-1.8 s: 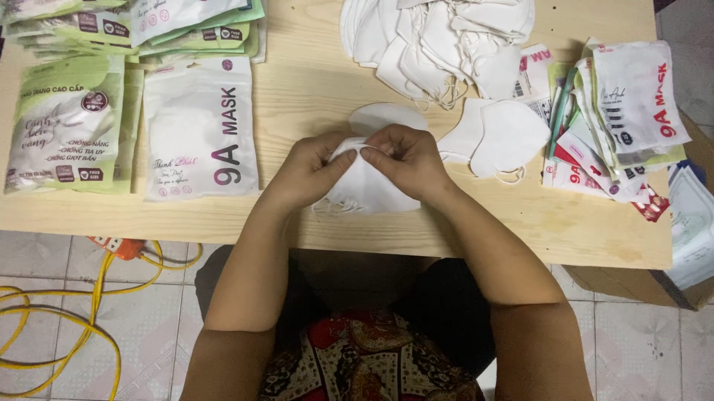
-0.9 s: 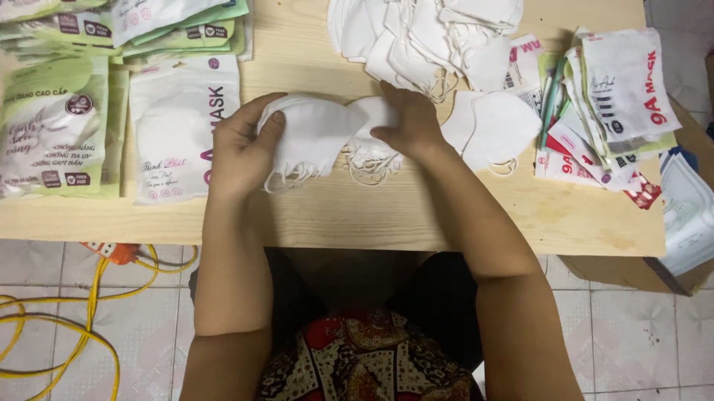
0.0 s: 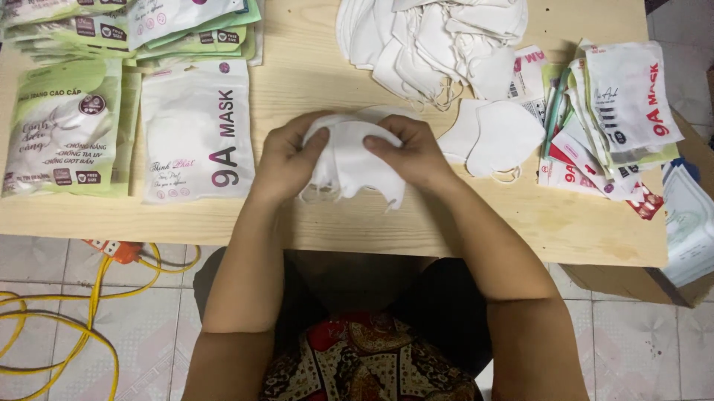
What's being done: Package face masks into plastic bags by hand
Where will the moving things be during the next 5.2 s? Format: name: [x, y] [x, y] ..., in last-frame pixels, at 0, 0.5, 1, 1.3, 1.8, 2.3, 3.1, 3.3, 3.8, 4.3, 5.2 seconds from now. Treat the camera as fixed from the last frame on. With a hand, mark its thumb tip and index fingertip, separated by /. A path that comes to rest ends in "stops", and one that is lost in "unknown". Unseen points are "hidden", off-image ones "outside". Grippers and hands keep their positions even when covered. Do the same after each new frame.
stack of white face masks: [338, 156] [353, 160] [296, 122] [309, 128] [305, 127] [331, 147] [353, 158] [346, 147] [311, 130] [299, 119] [339, 156]
white face mask: hidden hidden [372, 128] [372, 128] [374, 132] [368, 152] [360, 158] [353, 149] hidden hidden hidden
white face mask: hidden hidden hidden hidden hidden hidden hidden hidden [375, 129] [376, 134] [357, 152]
left hand: [326, 130]/[334, 113] [351, 138]/[349, 116] [266, 111]/[262, 88] [281, 114]/[277, 89] [278, 115]/[278, 95] [320, 124]/[320, 102] [345, 130]/[347, 111] [329, 131]/[330, 104] [280, 120]/[297, 109] [275, 123]/[289, 108] [324, 127]/[337, 131]
right hand: [368, 141]/[372, 140] [360, 138]/[367, 139] [372, 139]/[387, 100] [375, 144]/[389, 89] [393, 125]/[390, 118] [390, 126]/[393, 119] [363, 135]/[376, 135] [364, 131]/[373, 130] [376, 138]/[394, 97] [391, 128]/[400, 115] [370, 136]/[373, 128]

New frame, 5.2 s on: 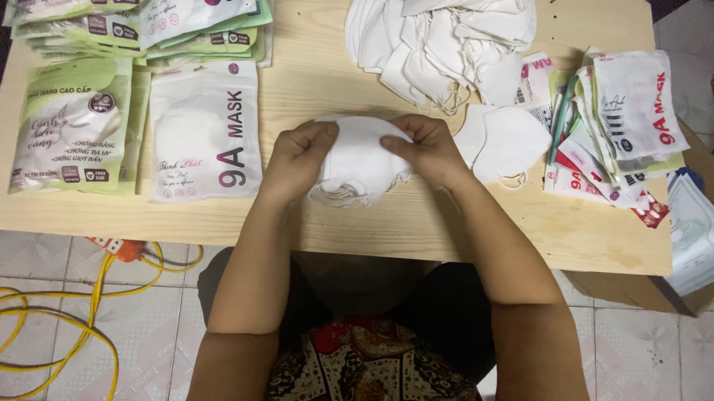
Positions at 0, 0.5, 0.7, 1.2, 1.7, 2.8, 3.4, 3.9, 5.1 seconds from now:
stack of white face masks: [348, 158] [337, 151] [355, 159] [303, 123] [342, 141] [350, 158] [368, 155] [364, 158] [339, 160]
small pile of white face masks: hidden hidden hidden [386, 140] [408, 135] [428, 127] stops
white face mask: [366, 154] [393, 140] [371, 154] hidden hidden hidden hidden hidden hidden
left hand: [334, 128]/[347, 133] [317, 119]/[328, 127] [334, 122]/[342, 130] [254, 92]/[263, 97] [311, 118]/[310, 106] [291, 104]/[338, 106] [361, 129]/[367, 130] [353, 166]/[357, 144] [303, 112]/[323, 126]
right hand: [379, 139]/[382, 130] [413, 114]/[409, 112] [390, 128]/[388, 125] [368, 175]/[366, 147] [390, 149]/[406, 92] [351, 168]/[358, 143] [380, 154]/[375, 137] [377, 171]/[384, 115] [336, 209]/[343, 177]

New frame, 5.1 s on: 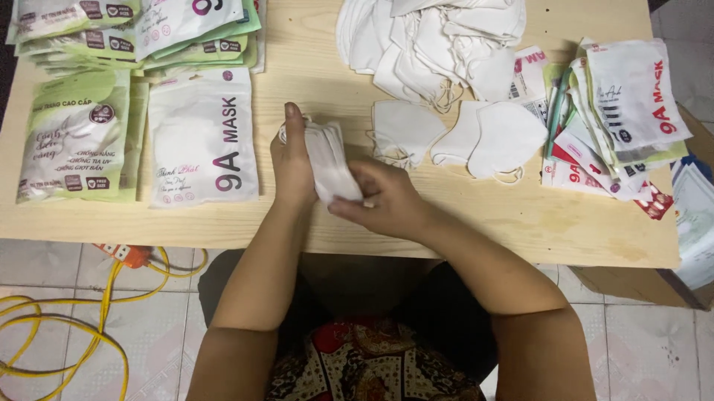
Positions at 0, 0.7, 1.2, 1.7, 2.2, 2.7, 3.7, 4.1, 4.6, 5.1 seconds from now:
stack of white face masks: [329, 162] [334, 176] [338, 175] [339, 176] [341, 176] stops
left hand: [291, 115]/[314, 129] [298, 111]/[313, 142] [299, 111]/[315, 144] [304, 113]/[321, 140] [305, 113]/[322, 138] [305, 110]/[323, 137] stops
right hand: [327, 209]/[333, 178] [354, 182]/[348, 159] [367, 173]/[368, 132] [351, 185]/[349, 163] [360, 172]/[350, 152] [370, 166]/[359, 144] [355, 181]/[355, 144] [370, 164]/[363, 130] [350, 191]/[353, 148] [361, 172]/[351, 147]

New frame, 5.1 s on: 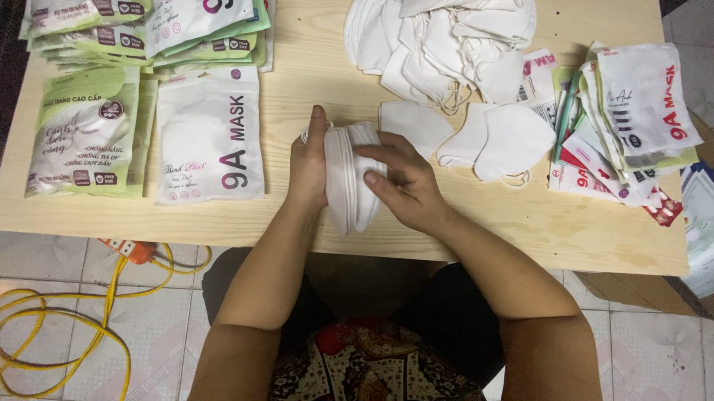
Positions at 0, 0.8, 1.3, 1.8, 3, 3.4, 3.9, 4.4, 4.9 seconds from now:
stack of white face masks: [354, 177] [354, 176] [354, 178] [354, 177] [366, 123] [359, 112] [244, 72] [238, 76] [265, 83]
white plastic bag with red 9A MASK print: [648, 98] [648, 98] [648, 98] [648, 98] [648, 98] [648, 98] [648, 98] [631, 98] [361, 183]
left hand: [319, 108]/[332, 134] [318, 112]/[329, 136] [319, 111]/[329, 137] [318, 111]/[330, 135] [365, 152]/[353, 120] [347, 141]/[334, 110] [270, 106]/[269, 105] [262, 102]/[261, 98] [275, 107]/[268, 95]
right hand: [370, 172]/[360, 147] [370, 172]/[361, 140] [371, 169]/[365, 132] [361, 180]/[360, 148] [384, 150]/[400, 119] [456, 129]/[457, 102] [617, 161]/[618, 156] [604, 139]/[602, 123] [340, 110]/[343, 96]

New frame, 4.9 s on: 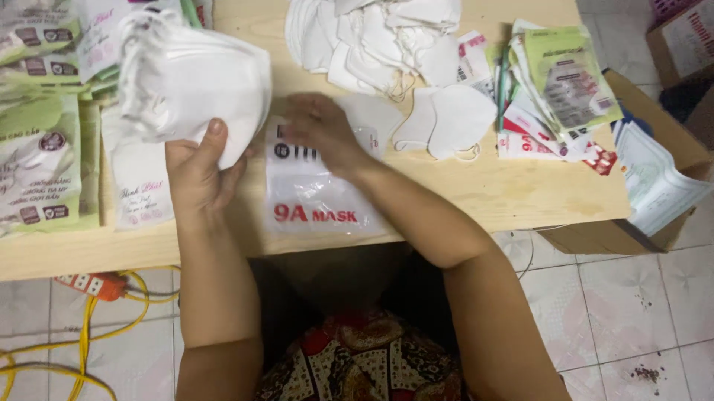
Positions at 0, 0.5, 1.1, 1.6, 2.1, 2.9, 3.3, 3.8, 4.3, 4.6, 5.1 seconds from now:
stack of white face masks: [206, 91] [358, 151] [393, 140] [386, 145] [368, 151] [334, 149] hidden hidden hidden hidden hidden
white plastic bag with red 9A MASK print: [321, 178] [311, 182] [310, 178] [303, 175] [290, 161] [309, 148] [332, 173] [353, 213] [351, 138] [348, 161] [370, 138]
left hand: [220, 114]/[212, 104] [353, 174]/[325, 142] [354, 179]/[342, 152] [350, 182]/[340, 164] [330, 154]/[326, 141] [357, 162]/[358, 138] [395, 199]/[398, 181] [350, 175]/[350, 169] [287, 128]/[300, 130] [333, 152]/[321, 140] [342, 158]/[334, 139]
right hand: [288, 110]/[291, 97] [371, 159]/[357, 132] [401, 147]/[399, 110] [394, 148]/[392, 118] [375, 163]/[374, 146] [339, 172]/[338, 163] [348, 175]/[347, 165] [360, 180]/[359, 168] [397, 128]/[406, 96] [377, 137]/[380, 126] [401, 110]/[403, 100]

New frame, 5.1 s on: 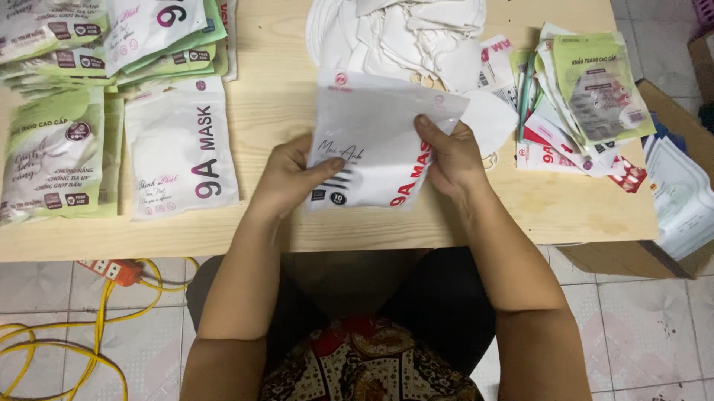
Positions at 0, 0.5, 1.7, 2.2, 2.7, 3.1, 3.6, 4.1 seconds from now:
white plastic bag with red 9A MASK print: [379, 143] [403, 118] [165, 151] [158, 144] stops
white face mask: hidden hidden hidden hidden [367, 116] [367, 116] [368, 118] [330, 139]
left hand: [349, 161]/[343, 142] [338, 164]/[341, 154] [281, 155]/[256, 131] [272, 144]/[241, 120] [290, 124]/[278, 103] [310, 127]/[307, 116] [308, 131]/[306, 119] [301, 122]/[311, 115]
right hand: [413, 116]/[416, 105] [452, 95]/[452, 89] [184, 160]/[206, 160] [226, 150]/[245, 138] [389, 120]/[398, 96] [387, 123]/[390, 102] [388, 119]/[390, 109] [365, 128]/[369, 112]

